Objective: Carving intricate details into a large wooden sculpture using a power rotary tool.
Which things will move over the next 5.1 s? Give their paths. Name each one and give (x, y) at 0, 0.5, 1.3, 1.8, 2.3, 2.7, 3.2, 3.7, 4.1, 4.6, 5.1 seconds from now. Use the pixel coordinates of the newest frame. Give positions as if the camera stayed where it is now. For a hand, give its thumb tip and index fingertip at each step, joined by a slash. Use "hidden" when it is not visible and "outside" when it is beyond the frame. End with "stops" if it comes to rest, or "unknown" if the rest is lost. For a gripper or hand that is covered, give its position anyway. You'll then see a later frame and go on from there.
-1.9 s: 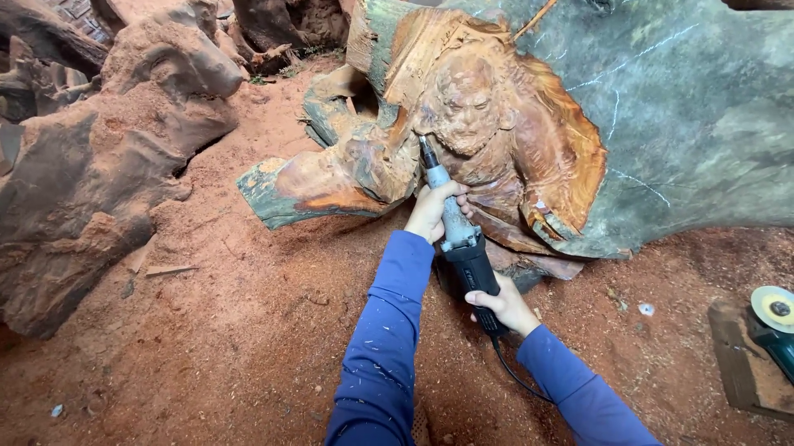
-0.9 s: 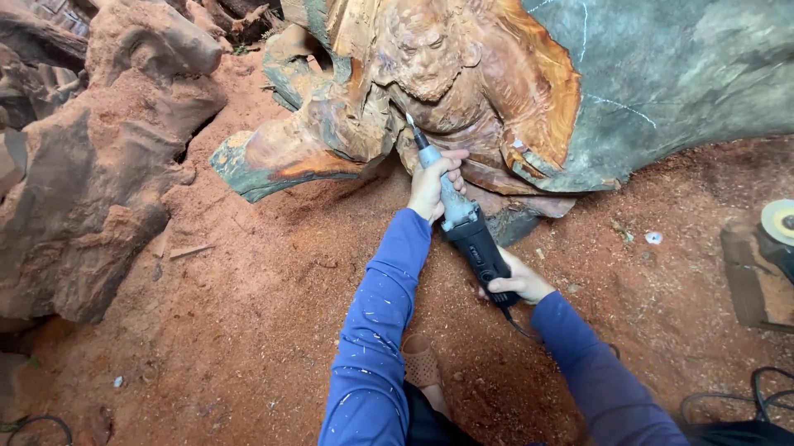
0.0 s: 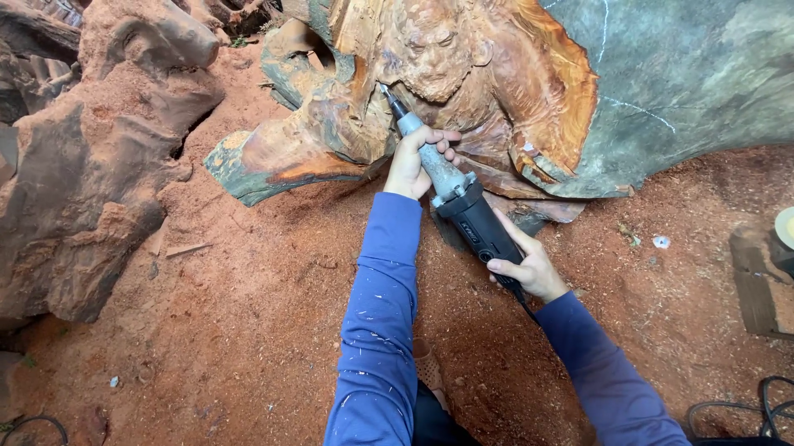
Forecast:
black and grey rotary die grinder: (460, 201) (459, 203) (455, 202) (463, 221) (456, 213) (455, 212) (457, 219) (450, 218) (451, 222) (437, 237) (441, 225)
left hand: (438, 134)/(455, 130) (439, 137)/(456, 134) (444, 133)/(450, 132) (446, 165)/(461, 151) (443, 143)/(450, 141) (441, 148)/(454, 139) (443, 159)/(459, 137) (444, 151)/(457, 139) (444, 163)/(460, 142) (432, 177)/(441, 164) (445, 154)/(456, 138)
right hand: (486, 263)/(492, 207) (485, 265)/(491, 211) (482, 265)/(486, 212) (485, 289)/(487, 238) (478, 281)/(482, 234) (478, 281)/(483, 233) (476, 287)/(477, 242) (461, 289)/(467, 246) (462, 292)/(466, 251) (451, 292)/(444, 274) (448, 282)/(441, 261)

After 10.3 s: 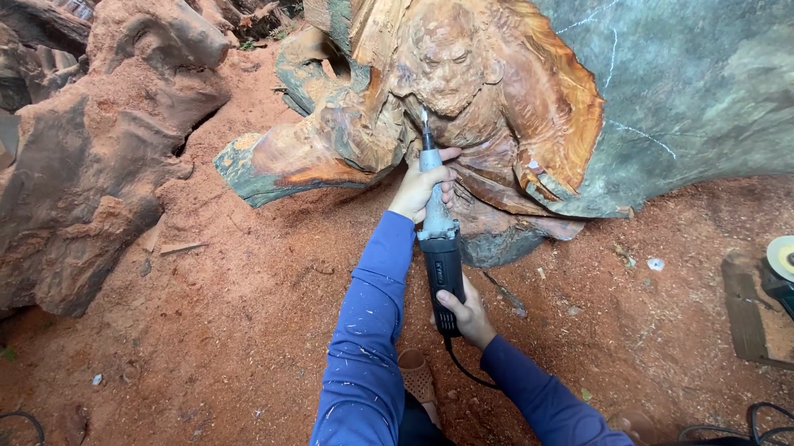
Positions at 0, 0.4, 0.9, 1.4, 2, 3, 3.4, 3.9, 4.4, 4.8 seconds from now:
black and grey rotary die grinder: (438, 239) (439, 241) (439, 244) (445, 260) (451, 247) (450, 247) (451, 250) (454, 251) (435, 238) (428, 234)
left hand: (453, 175)/(456, 152) (452, 177)/(456, 155) (453, 181)/(460, 162) (455, 203)/(467, 195) (460, 174)/(458, 177) (459, 182)/(455, 184) (461, 188)/(457, 187) (463, 193)/(466, 184) (446, 166)/(450, 151) (442, 160)/(438, 162)
right hand: (439, 289)/(438, 277) (438, 291)/(438, 278) (438, 292)/(437, 278) (443, 305)/(444, 294) (450, 295)/(453, 285) (447, 296)/(453, 288) (450, 298)/(454, 287) (450, 297)/(452, 288) (427, 294)/(433, 277) (419, 290)/(425, 277)

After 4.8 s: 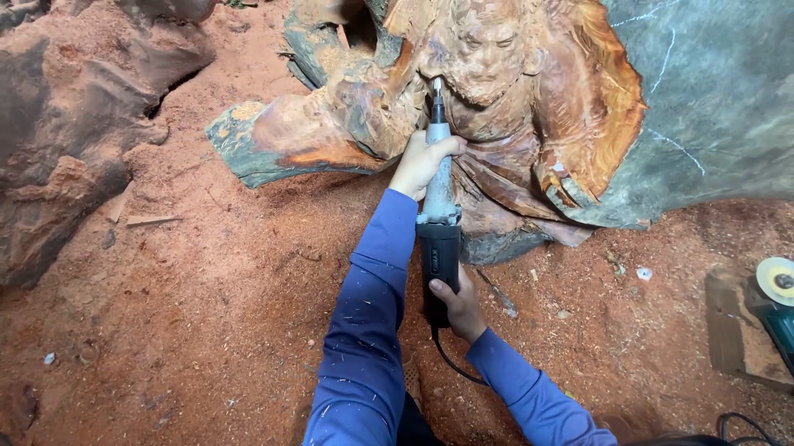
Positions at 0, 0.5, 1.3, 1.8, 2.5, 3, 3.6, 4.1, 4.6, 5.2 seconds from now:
left hand: (463, 146)/(457, 147) (471, 143)/(466, 145) (466, 154)/(468, 136) (465, 156)/(468, 139) (467, 158)/(470, 139) (470, 159)/(470, 141) (469, 155)/(469, 140) (466, 158)/(466, 140) (468, 162)/(470, 143) (469, 166)/(470, 147)

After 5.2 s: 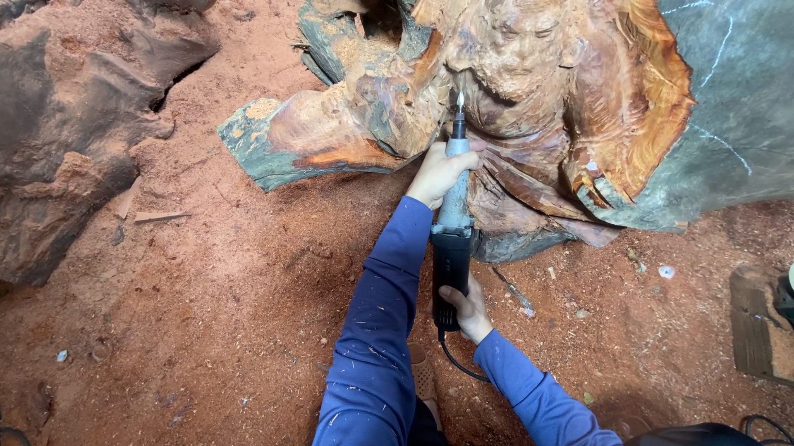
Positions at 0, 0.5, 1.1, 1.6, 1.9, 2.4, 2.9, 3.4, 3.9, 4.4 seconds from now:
black and grey rotary die grinder: (453, 233) (453, 233) (454, 236) (454, 238) (455, 238) (457, 241) (469, 253) (480, 234) (482, 239) (486, 245)
left hand: (482, 164)/(483, 144) (483, 168)/(484, 149) (481, 169)/(485, 152) (481, 174)/(485, 159) (480, 176)/(485, 162) (484, 179)/(489, 165) (493, 192)/(501, 183) (507, 158)/(502, 166) (501, 163)/(498, 167) (504, 172)/(500, 176)
right hand: (429, 293)/(435, 281) (430, 292)/(437, 285) (431, 294)/(438, 287) (432, 295)/(440, 286) (436, 292)/(444, 285) (439, 296)/(445, 288) (453, 301)/(461, 296) (463, 289)/(471, 279) (464, 293)/(474, 281) (470, 297)/(480, 295)

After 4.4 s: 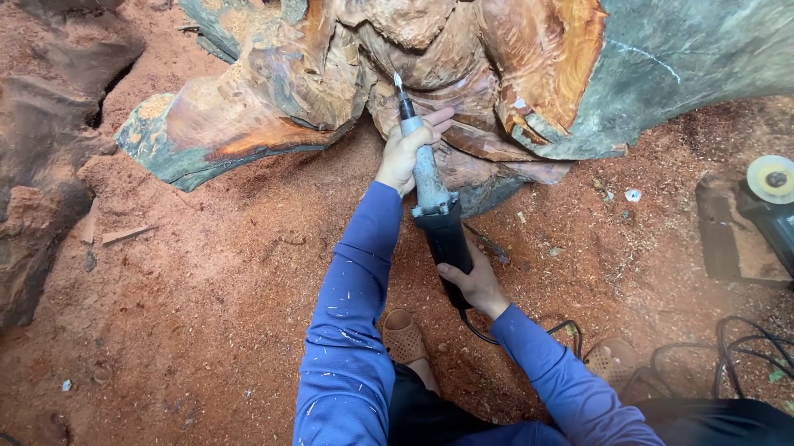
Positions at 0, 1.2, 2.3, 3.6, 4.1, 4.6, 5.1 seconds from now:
black and grey rotary die grinder: (437, 213) (460, 202) (480, 210) (492, 203) (492, 203) (485, 208) (477, 214)
left hand: (438, 134)/(436, 140) (439, 118)/(445, 116) (442, 132)/(446, 129) (489, 96)/(493, 100) (491, 99)/(490, 100) (488, 105)/(492, 105) (483, 115)/(475, 110)
right hand: (432, 267)/(444, 263) (491, 304)/(506, 214) (530, 322)/(531, 223) (499, 313)/(524, 224) (495, 314)/(521, 225) (490, 318)/(515, 231) (480, 327)/(502, 239)

